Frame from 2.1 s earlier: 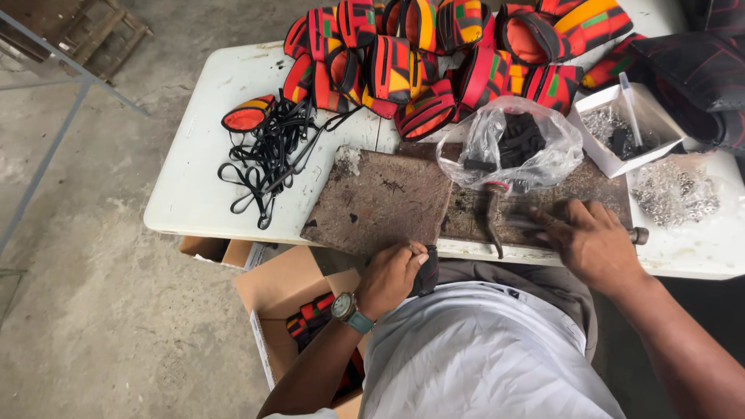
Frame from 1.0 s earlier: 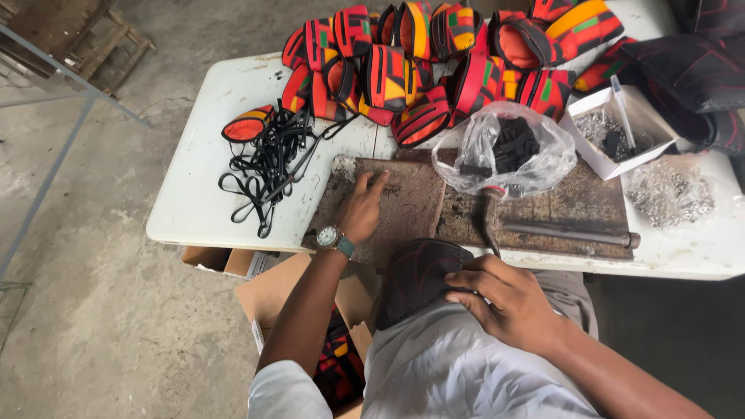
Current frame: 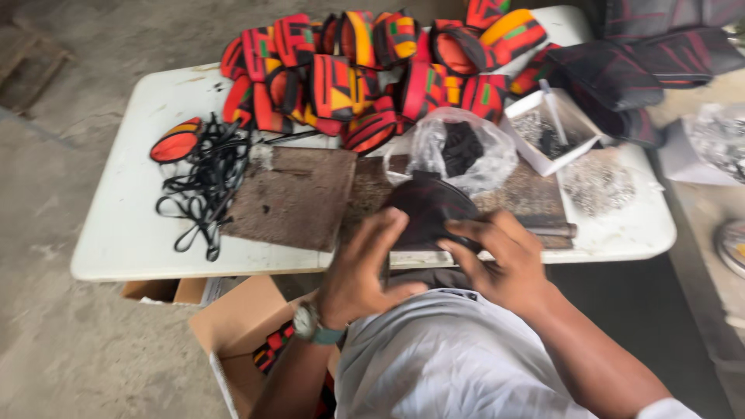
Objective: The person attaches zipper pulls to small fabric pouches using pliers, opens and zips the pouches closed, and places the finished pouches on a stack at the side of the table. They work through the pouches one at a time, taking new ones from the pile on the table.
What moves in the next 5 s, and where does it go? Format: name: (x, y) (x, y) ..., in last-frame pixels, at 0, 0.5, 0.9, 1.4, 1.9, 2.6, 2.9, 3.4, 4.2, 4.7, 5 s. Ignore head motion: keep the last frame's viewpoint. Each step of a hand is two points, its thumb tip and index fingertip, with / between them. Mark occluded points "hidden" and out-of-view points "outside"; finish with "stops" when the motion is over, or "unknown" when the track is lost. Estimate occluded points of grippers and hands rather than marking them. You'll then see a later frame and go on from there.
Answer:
black pouch with red stitching: (428, 214) (390, 202) (398, 202) (394, 201) (409, 202) (442, 213) (443, 209) (402, 218) (412, 213) (446, 222) (445, 221)
left hand: (411, 278)/(390, 215) (370, 221)/(351, 180) (396, 188)/(367, 173) (379, 194)/(355, 182) (400, 196)/(374, 182) (446, 204)/(420, 184) (449, 207)/(419, 184) (394, 213)/(373, 195) (407, 214)/(388, 194) (439, 227)/(418, 202) (437, 226)/(415, 204)
right hand: (442, 248)/(452, 229) (616, 177)/(609, 171) (609, 182)/(612, 177) (628, 164)/(628, 158) (545, 181)/(543, 174) (458, 214)/(478, 193) (470, 223)/(480, 200) (614, 172)/(613, 168) (622, 167)/(627, 166) (467, 217)/(480, 210) (476, 223)/(484, 210)

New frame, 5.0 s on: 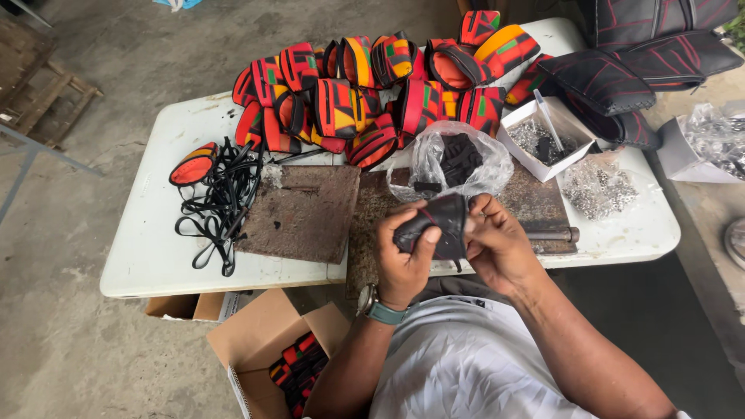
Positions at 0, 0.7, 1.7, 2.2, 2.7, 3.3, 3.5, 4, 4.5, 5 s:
black pouch with red stitching: (436, 226) (414, 225) (374, 207) stops
black wrist strap with metal ring: hidden hidden outside outside outside (737, 156) (511, 254) (436, 273) (430, 259) (446, 261)
left hand: (433, 233)/(411, 213) (430, 241)/(419, 236) (378, 242)/(372, 235) (404, 184)/(397, 178) (473, 209)/(468, 199) (486, 206)/(487, 191) (480, 225)/(482, 201) (419, 232)/(422, 215) (419, 226)/(427, 214) (431, 228)/(438, 216)
right hand: (470, 228)/(478, 216) (430, 251)/(439, 231) (647, 130)/(652, 125) outside outside (732, 123)/(721, 109) (508, 244)/(506, 233) (479, 166)/(476, 158) (454, 162)/(452, 157) (486, 215)/(488, 198)

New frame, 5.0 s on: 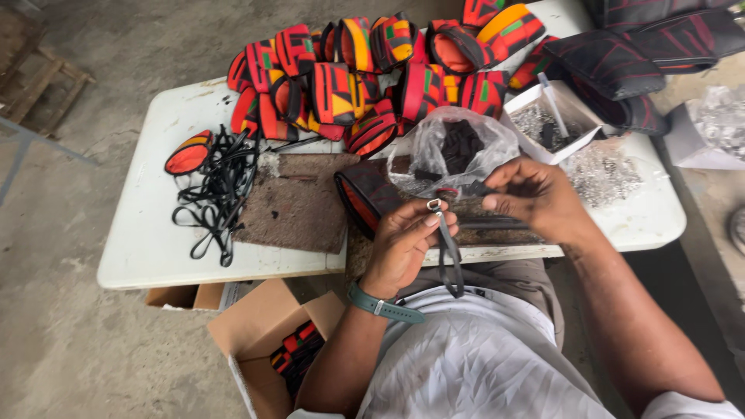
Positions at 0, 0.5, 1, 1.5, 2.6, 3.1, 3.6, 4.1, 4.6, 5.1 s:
black wrist strap with metal ring: (448, 251) (450, 247) (455, 250) (461, 264) (467, 289) (479, 308) (501, 305) (497, 291) (481, 274) (455, 268)
small black fabric tab: (475, 190) (471, 220) (470, 210) (476, 224) (479, 236) (480, 264) (485, 246) (477, 247) (488, 249) (475, 264)
left hand: (432, 218)/(439, 206) (442, 219)/(446, 206) (453, 224)/(456, 207) (463, 235)/(464, 211) (465, 249)/(464, 228) (466, 274)/(468, 257) (471, 258)/(470, 240) (463, 258)/(460, 235) (476, 266)/(473, 241) (477, 270)/(467, 251)
right hand: (489, 204)/(491, 186) (480, 218)/(473, 208) (482, 217)/(477, 202) (479, 240)/(480, 226) (479, 250)/(483, 243) (482, 275)/(489, 267) (489, 254)/(503, 240) (491, 263)/(494, 257) (501, 269)/(508, 243) (486, 278)/(481, 255)

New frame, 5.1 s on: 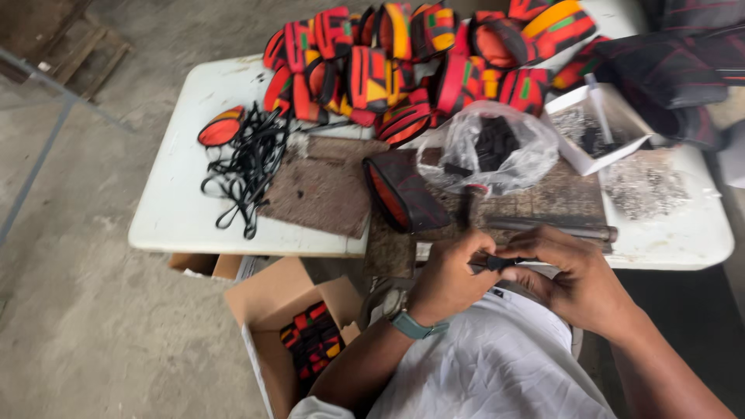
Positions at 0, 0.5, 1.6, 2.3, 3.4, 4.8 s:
black pouch with red stitching: (403, 191) (403, 191) (413, 190) (433, 204) (438, 203) (446, 180)
black wrist strap with metal ring: (480, 265) (485, 264) (497, 274) (473, 290) (466, 277) (460, 249)
small black fabric tab: (501, 263) (477, 236) (503, 215) (445, 237) hidden (437, 193)
left hand: (501, 270)/(493, 250) (483, 250)/(477, 220) (426, 225)/(416, 222) (423, 221)/(425, 236) (434, 229)/(441, 223) (427, 180)/(436, 174)
right hand: (511, 278)/(508, 255) (499, 261)/(494, 230) (514, 221)/(503, 220) (447, 239)/(463, 229) (584, 135)/(592, 137) (596, 122)/(597, 113)

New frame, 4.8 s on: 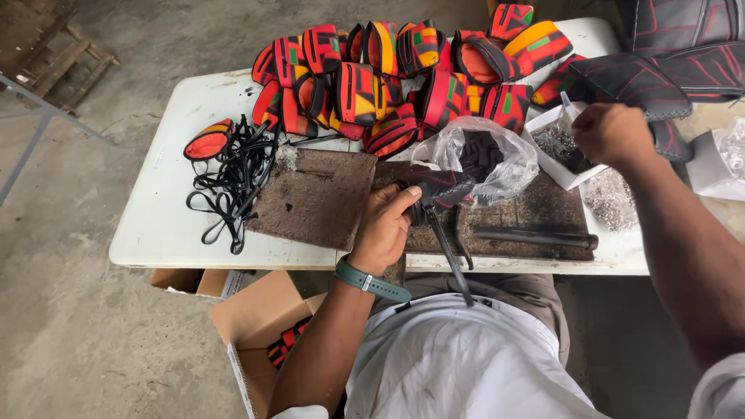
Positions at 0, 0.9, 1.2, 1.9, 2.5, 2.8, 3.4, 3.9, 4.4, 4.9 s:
black pouch with red stitching: (435, 191) (446, 173) (429, 175) (423, 201) (450, 222) (450, 217) (446, 227) (450, 236) (445, 214) (464, 216)
black wrist strap with metal ring: (451, 258) (472, 257) (474, 256) (491, 274) (485, 293) (454, 151) (440, 169) (445, 186) (447, 156) (452, 164)
small black fabric tab: (426, 204) (465, 215) (469, 215) (464, 208) (460, 201) (464, 189) (462, 212) (465, 219) hidden hidden
left hand: (416, 191)/(425, 185) (450, 209)/(456, 211) (462, 219)/(465, 210) (488, 243)/(483, 241) (438, 214)/(447, 203) (440, 226)/(446, 216) (441, 224)/(442, 221) (444, 225)/(441, 227) (421, 203)/(423, 206) (445, 216)/(439, 207)
right hand: (575, 135)/(575, 126) (486, 223)/(488, 212) (483, 219)/(505, 201) (497, 237)/(495, 206) (475, 255)/(468, 212) (474, 169)/(466, 165) (454, 227)/(459, 198) (455, 232)/(458, 205) (600, 140)/(603, 131) (570, 140)/(572, 148)

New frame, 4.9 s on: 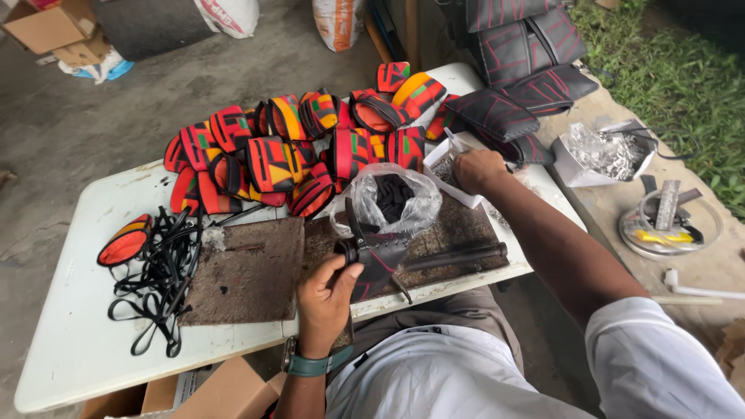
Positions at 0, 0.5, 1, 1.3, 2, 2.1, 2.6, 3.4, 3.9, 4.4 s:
black pouch with red stitching: (375, 262) (366, 256) (361, 253) (369, 256) (364, 265) (368, 266) (363, 252) (367, 267) stops
black wrist strap with metal ring: (352, 219) (342, 224) (336, 216) (347, 213) (345, 214) (348, 216) (334, 218) (347, 224) (330, 231) (340, 226)
left hand: (357, 267)/(351, 259) (348, 248)/(349, 247) (355, 258)/(354, 251) (352, 253)/(354, 252) (342, 264)/(349, 266) (346, 265)/(352, 269) (350, 248)/(352, 251) (356, 254)/(355, 253) (359, 263)/(360, 262) (371, 271)/(371, 269)
right hand: (457, 168)/(462, 174) (444, 176)/(447, 171) (363, 261)/(356, 247) (381, 261)/(378, 251) (379, 236)/(378, 231) (386, 231)/(384, 225) (383, 265)/(383, 241) (374, 255)/(390, 233) (371, 262)/(380, 241) (375, 266)/(376, 223)

